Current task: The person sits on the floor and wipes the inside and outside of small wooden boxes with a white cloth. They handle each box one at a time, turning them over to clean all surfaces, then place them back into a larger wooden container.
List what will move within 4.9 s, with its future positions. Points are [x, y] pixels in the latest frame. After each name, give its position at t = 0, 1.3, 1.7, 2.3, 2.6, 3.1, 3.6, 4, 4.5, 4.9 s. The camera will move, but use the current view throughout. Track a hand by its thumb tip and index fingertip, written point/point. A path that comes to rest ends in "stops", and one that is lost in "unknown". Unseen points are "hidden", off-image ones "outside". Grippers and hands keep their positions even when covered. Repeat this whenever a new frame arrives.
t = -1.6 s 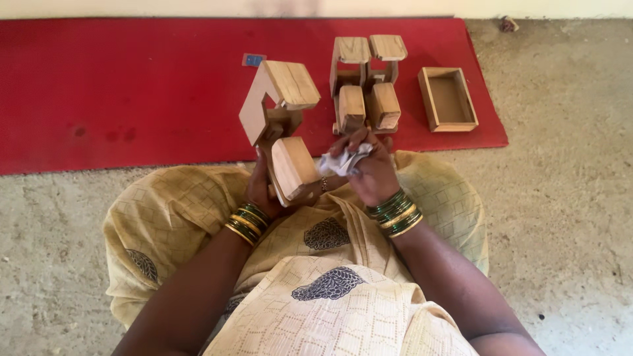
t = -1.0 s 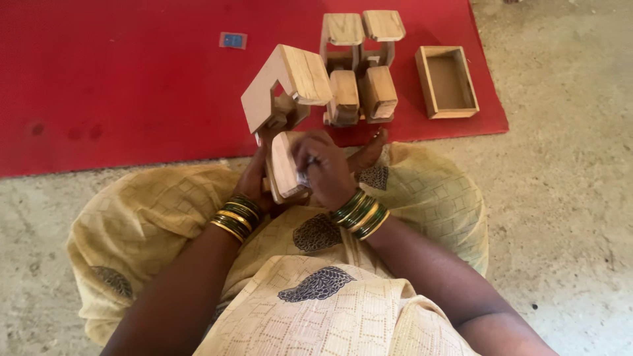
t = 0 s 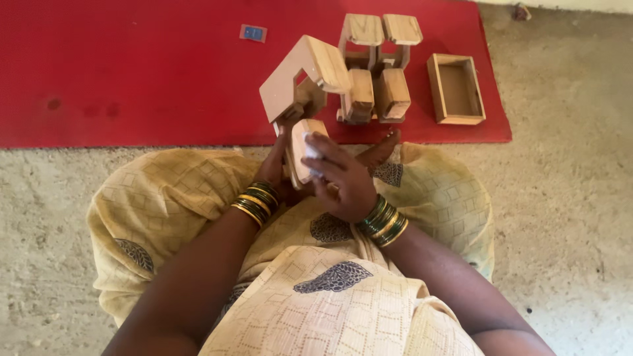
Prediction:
wooden toy tractor: [305, 111] [334, 107] [308, 99] [303, 102] [323, 107] [332, 115] [331, 117] [331, 116] [325, 113] [331, 118]
white cloth: [312, 153] hidden [341, 156] [335, 146] [343, 135] [343, 132] [343, 129] [343, 126] [343, 119] [329, 122]
left hand: [280, 129]/[308, 136] [299, 125]/[331, 136] [292, 123]/[322, 125] [284, 123]/[315, 125] [294, 125]/[332, 132] [297, 128]/[331, 139] [298, 133]/[326, 144] [300, 132]/[329, 143] [298, 129]/[326, 138] [300, 134]/[327, 143]
right hand: [321, 176]/[308, 162] [353, 144]/[352, 133] [342, 156]/[344, 149] [341, 146]/[339, 143] [341, 135]/[340, 126] [338, 155]/[339, 129] [330, 190]/[325, 138] [347, 135]/[348, 125] [333, 139]/[332, 122] [341, 144]/[340, 123]

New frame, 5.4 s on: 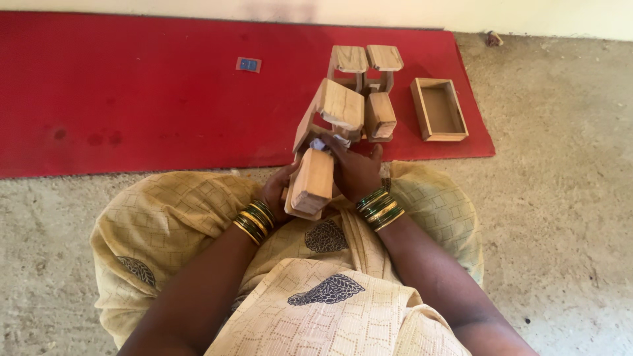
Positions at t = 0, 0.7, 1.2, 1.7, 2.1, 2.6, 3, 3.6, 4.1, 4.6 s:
wooden toy tractor: [322, 144] [323, 149] [297, 138] [291, 137] [285, 134] [297, 143] [301, 148] [305, 150] [316, 159] [311, 148]
white cloth: [318, 145] [319, 145] [334, 143] [315, 186] [284, 207] [316, 162] [309, 158] [325, 139] [355, 130] [346, 142]
left hand: [296, 160]/[321, 170] [297, 166]/[315, 174] [276, 156]/[302, 159] [270, 153]/[300, 157] [264, 154]/[296, 156] [271, 158]/[304, 161] [274, 161]/[305, 168] [278, 164]/[311, 171] [284, 175]/[312, 184] [290, 176]/[312, 182]
right hand: [330, 162]/[328, 136] [333, 159]/[330, 136] [329, 156]/[333, 137] [312, 194]/[313, 191] [303, 209]/[293, 203] [322, 167]/[316, 161] [318, 178]/[311, 152] [319, 154]/[331, 128] [344, 118]/[344, 124] [344, 137]/[341, 134]

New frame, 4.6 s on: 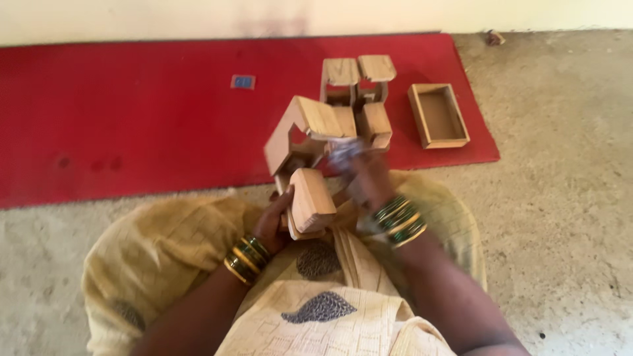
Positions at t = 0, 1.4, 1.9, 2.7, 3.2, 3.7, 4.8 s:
wooden toy tractor: [305, 164] [310, 105] stops
shallow wooden tray: [438, 116] [438, 116] [442, 120] [465, 90] [295, 179] [298, 184] [304, 186]
white cloth: [343, 154] [309, 126] [446, 123] [377, 164] [322, 197] [323, 169] [316, 171]
left hand: [289, 190]/[312, 194] [298, 201]/[298, 193] [302, 201]/[308, 196] [302, 198]/[309, 198] [258, 164]/[280, 171] [269, 187]/[283, 184] [267, 182]/[286, 180]
right hand: [341, 149]/[337, 146] [319, 143]/[314, 121] [456, 115]/[457, 115] [484, 86]/[476, 98] [334, 192]/[335, 192] [337, 163]/[327, 155] [316, 177]/[308, 161]

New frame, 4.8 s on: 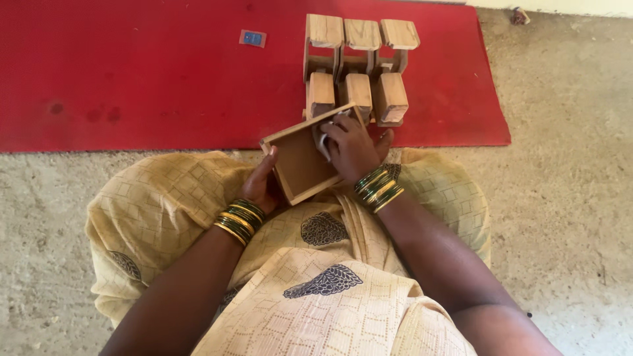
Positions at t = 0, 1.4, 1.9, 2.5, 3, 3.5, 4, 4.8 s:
shallow wooden tray: [315, 153] [311, 151] [312, 157] [310, 147] [288, 149] [311, 136] [297, 131] [301, 151]
white cloth: [325, 140] [331, 148] [331, 122] [296, 167] [321, 163] [345, 159] [324, 129] [306, 118]
left hand: [274, 147]/[292, 148] [273, 149]/[288, 147] [276, 149]/[291, 149] [267, 145]/[286, 148] [235, 131]/[289, 142] [254, 147]/[274, 145] [244, 147]/[259, 149] [260, 162]/[271, 164]
right hand: [325, 146]/[318, 129] [347, 137]/[342, 133] [335, 133]/[328, 129] [297, 197]/[297, 178] [322, 187]/[316, 173] [351, 136]/[342, 117] [336, 134]/[327, 127] [308, 146]/[298, 136]

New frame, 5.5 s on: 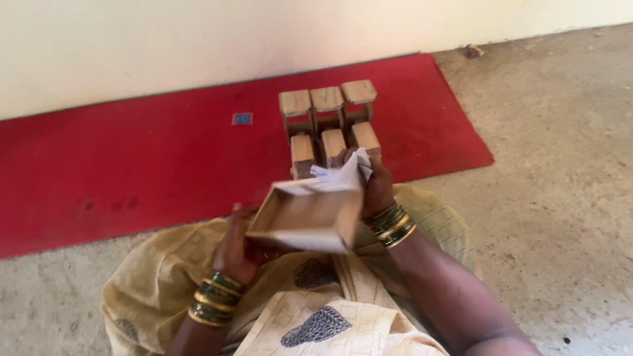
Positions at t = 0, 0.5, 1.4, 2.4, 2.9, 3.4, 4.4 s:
wooden toy tractor: [361, 123] [361, 123] [361, 123] [361, 123] [361, 123] [366, 127] [383, 123]
shallow wooden tray: [307, 216] [296, 209] [341, 118] [427, 135] [420, 131] stops
white cloth: [344, 171] [281, 186] [340, 160] [376, 140] [390, 132] [375, 134] [345, 136]
left hand: [240, 209]/[261, 211] [259, 216]/[251, 198] [230, 210]/[246, 201] [279, 244]/[287, 245] [283, 238]/[294, 236] [282, 228]/[294, 226] [289, 226]/[300, 221]
right hand: [365, 151]/[350, 161] [300, 210]/[289, 207] [353, 171]/[355, 159] [413, 150]/[415, 144] [382, 127]/[382, 119] [370, 159]/[368, 128] [337, 160]/[343, 132]

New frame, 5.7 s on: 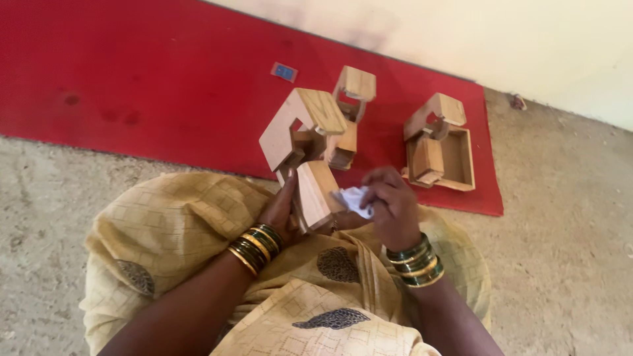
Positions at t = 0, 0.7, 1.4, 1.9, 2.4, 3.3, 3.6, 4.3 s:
wooden toy tractor: [306, 158] [327, 177] [331, 179] [337, 189] [333, 185] [315, 169] [301, 158] [323, 174]
white cloth: [354, 201] [337, 188] [336, 177] [334, 185] [335, 184] [334, 188] [335, 232] [338, 208]
left hand: [292, 166]/[319, 177] [304, 186]/[318, 194] [308, 186]/[312, 197] [317, 192]/[314, 199] [313, 190]/[316, 198] [289, 173]/[322, 186] [279, 170]/[314, 177] [304, 184]/[311, 188]
right hand: [377, 199]/[363, 201] [356, 192]/[347, 175] [346, 183]/[340, 176] [349, 192]/[334, 181] [351, 194]/[340, 179] [332, 203]/[332, 194] [334, 242]/[330, 227] [315, 233]/[340, 184]

